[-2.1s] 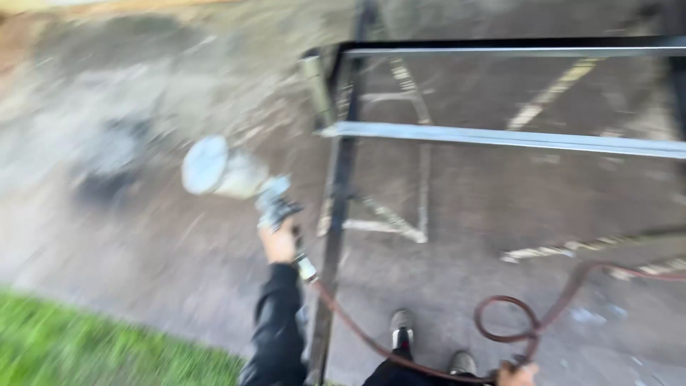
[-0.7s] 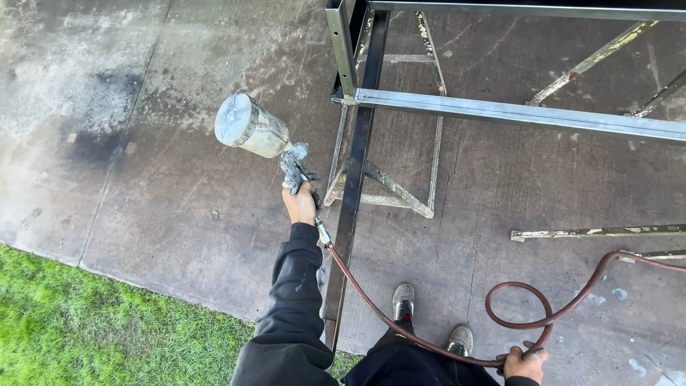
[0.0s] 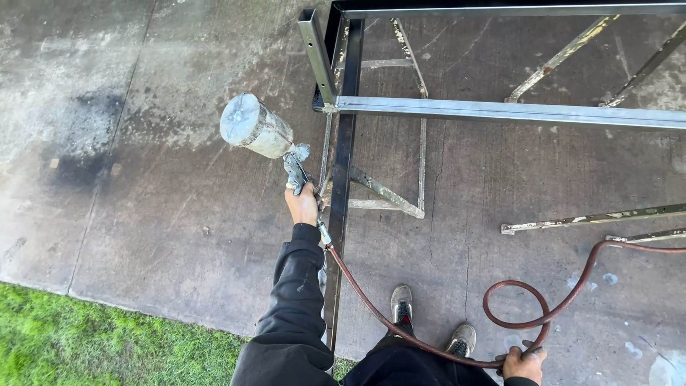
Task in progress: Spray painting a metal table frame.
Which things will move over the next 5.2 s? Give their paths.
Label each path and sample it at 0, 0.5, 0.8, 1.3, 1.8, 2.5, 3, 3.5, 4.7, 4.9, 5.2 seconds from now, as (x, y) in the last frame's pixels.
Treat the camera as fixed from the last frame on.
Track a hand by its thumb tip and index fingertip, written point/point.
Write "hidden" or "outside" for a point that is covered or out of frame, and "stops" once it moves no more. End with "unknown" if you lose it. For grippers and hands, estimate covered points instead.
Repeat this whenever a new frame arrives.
paint spray gun with cup: (278, 146) (291, 139) (299, 136) (312, 128) (327, 123) (348, 119) (365, 119) (379, 119) (403, 111) (408, 110) (418, 106)
red air hose: (546, 317) (547, 323) (548, 327) (546, 330) (548, 333) (553, 336) (558, 339) (564, 344) (559, 347) stops
left hand: (308, 185)/(309, 183) (320, 181)/(321, 180) (326, 178)/(327, 178) (336, 174)/(337, 171) (348, 169)/(350, 163) (367, 165)/(367, 155) (382, 164)/(382, 154) (396, 164)/(396, 154) (417, 159)/(416, 147) (421, 158)/(421, 149) (428, 155)/(429, 147)
right hand: (519, 350)/(529, 346) (521, 357)/(530, 352) (521, 362)/(530, 355) (518, 365)/(527, 360) (518, 368)/(530, 362) (521, 372)/(533, 365) (526, 376)/(539, 368) (532, 383)/(544, 373) (532, 385)/(544, 376) stops

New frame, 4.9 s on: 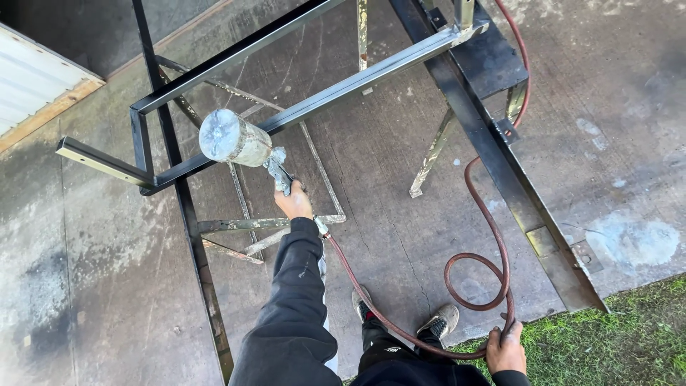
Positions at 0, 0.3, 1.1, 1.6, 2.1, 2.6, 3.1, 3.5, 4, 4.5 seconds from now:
paint spray gun with cup: (259, 152) (264, 146) (275, 131) (285, 123) (296, 119) (312, 106) (324, 100) (333, 93) (346, 87) (359, 80)
red air hose: (506, 284) (506, 285) (502, 281) (497, 283) (490, 283) (488, 283) (481, 284) (477, 285) (471, 290) (464, 294)
left hand: (294, 184)/(292, 177) (298, 179)/(296, 172) (308, 167)/(308, 160) (316, 161)/(315, 153) (326, 157)/(325, 150) (339, 148)/(338, 141) (349, 144)/(349, 136) (356, 139)/(356, 129) (366, 136)/(367, 127) (377, 131)/(377, 120)
right hand: (498, 333)/(505, 319) (496, 334)/(507, 321) (496, 333)/(507, 318) (491, 334)/(503, 320) (487, 335)/(500, 323) (485, 335)/(496, 325) (478, 336)/(494, 321) (473, 336)/(488, 323) (469, 338)/(484, 322) (463, 337)/(478, 321)

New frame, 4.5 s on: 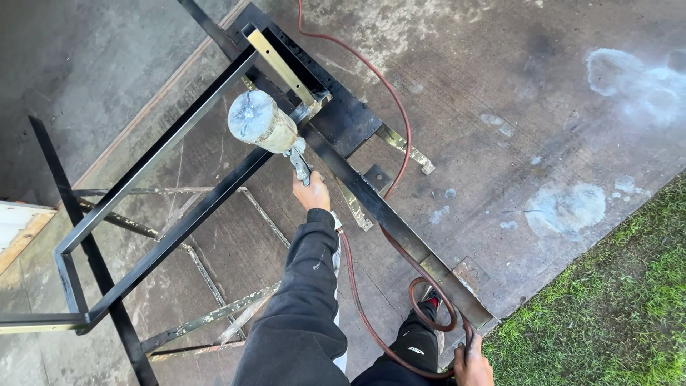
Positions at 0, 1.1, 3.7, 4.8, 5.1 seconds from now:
paint spray gun with cup: (284, 138) (316, 114) (332, 381) (454, 178) (430, 183)
red air hose: (450, 305) (447, 311) hidden hidden (604, 61)
left hand: (315, 178)/(313, 168) (341, 155)/(340, 147) (385, 377)/(356, 365) (522, 188)/(510, 177) (499, 169)/(488, 165)

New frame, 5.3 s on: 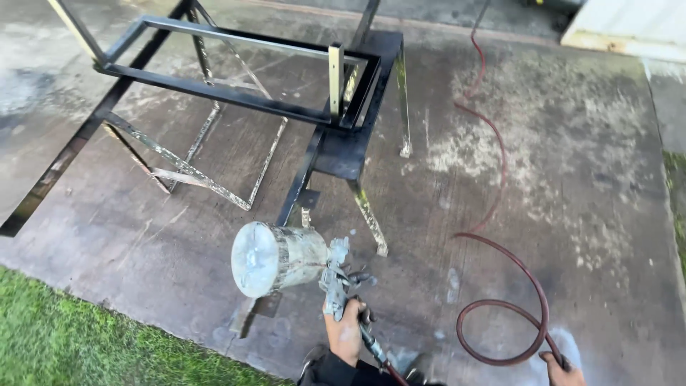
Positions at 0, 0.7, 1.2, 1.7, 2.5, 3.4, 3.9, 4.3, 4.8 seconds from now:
paint spray gun with cup: (311, 266) (298, 220) (317, 184) (321, 188) (330, 147) (336, 115) (335, 103) (329, 98) (343, 119)
red air hose: (543, 328) (526, 282) (512, 275) (498, 272) (491, 263) (496, 250) (495, 244) (497, 242) (485, 252)
left hand: (357, 304)/(356, 297) (346, 259)/(340, 247) (343, 223)/(347, 216) (345, 227)/(349, 216) (346, 192)/(348, 179) (354, 163)/(356, 149) (352, 154)/(353, 147) (353, 147)/(354, 132) (352, 164)/(352, 165)
right hand: (544, 353)/(549, 358) (520, 298)/(528, 305) (503, 291)/(511, 302) (490, 287)/(499, 298) (482, 279)/(490, 286) (485, 266)/(491, 273) (484, 259)/(489, 266) (484, 260)/(489, 267) (475, 268)/(482, 276)

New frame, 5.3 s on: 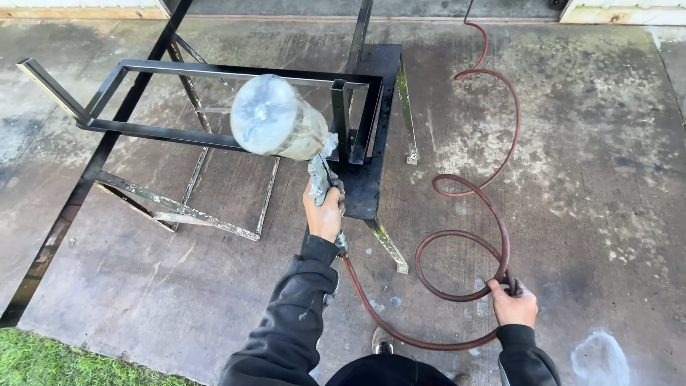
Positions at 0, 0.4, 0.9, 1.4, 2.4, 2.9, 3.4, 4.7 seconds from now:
paint spray gun with cup: (303, 142) (312, 155) (267, 217) (342, 246) (326, 229) (312, 200) (312, 170) (326, 178)
red air hose: (505, 263) (494, 274) (559, 225) (541, 191) (456, 127) (461, 130) (462, 122) (463, 122)
left hand: (336, 196)/(336, 180) (335, 203)/(335, 197) (340, 236)/(334, 225) (395, 251)/(390, 245) (371, 210)/(362, 207) (362, 195)/(349, 192) (364, 168)/(350, 163) (378, 176)/(367, 171)
right hand: (492, 283)/(502, 282) (487, 293)/(496, 292) (545, 235)/(552, 244) (544, 204)/(552, 200) (454, 134)/(459, 133) (460, 137)/(464, 139) (460, 130)/(464, 133) (465, 131)/(463, 132)

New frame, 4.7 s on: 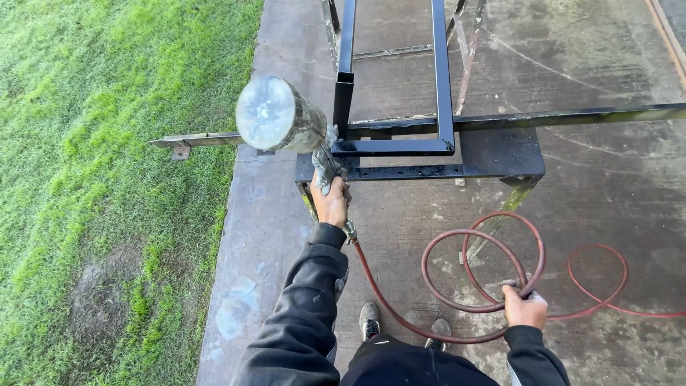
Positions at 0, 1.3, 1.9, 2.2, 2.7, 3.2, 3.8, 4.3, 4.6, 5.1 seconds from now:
paint spray gun with cup: (307, 134) (303, 141) (312, 141) (315, 148) (203, 277) (193, 290) (270, 253) (357, 236) (336, 265) outside
red air hose: (524, 284) (518, 288) (513, 296) (511, 300) (511, 313) (506, 305) (552, 310) (616, 307) (612, 307) (528, 326)
left hand: (339, 182)/(340, 171) (337, 184)/(339, 180) (339, 189)/(346, 182) (337, 198)/(344, 188) (257, 283)/(256, 285) (256, 301)/(248, 275) (340, 290)/(331, 243) (430, 285)/(430, 235) (413, 306)/(418, 268) outside/(255, 354)
right hand: (509, 289)/(511, 288) (502, 295)/(507, 299) (497, 301)/(501, 305) (497, 302)/(502, 316) (505, 317)/(508, 327) (497, 313)/(503, 310) (544, 331)/(571, 322) (611, 321)/(628, 304) (642, 292)/(616, 297) (542, 296)/(543, 260)

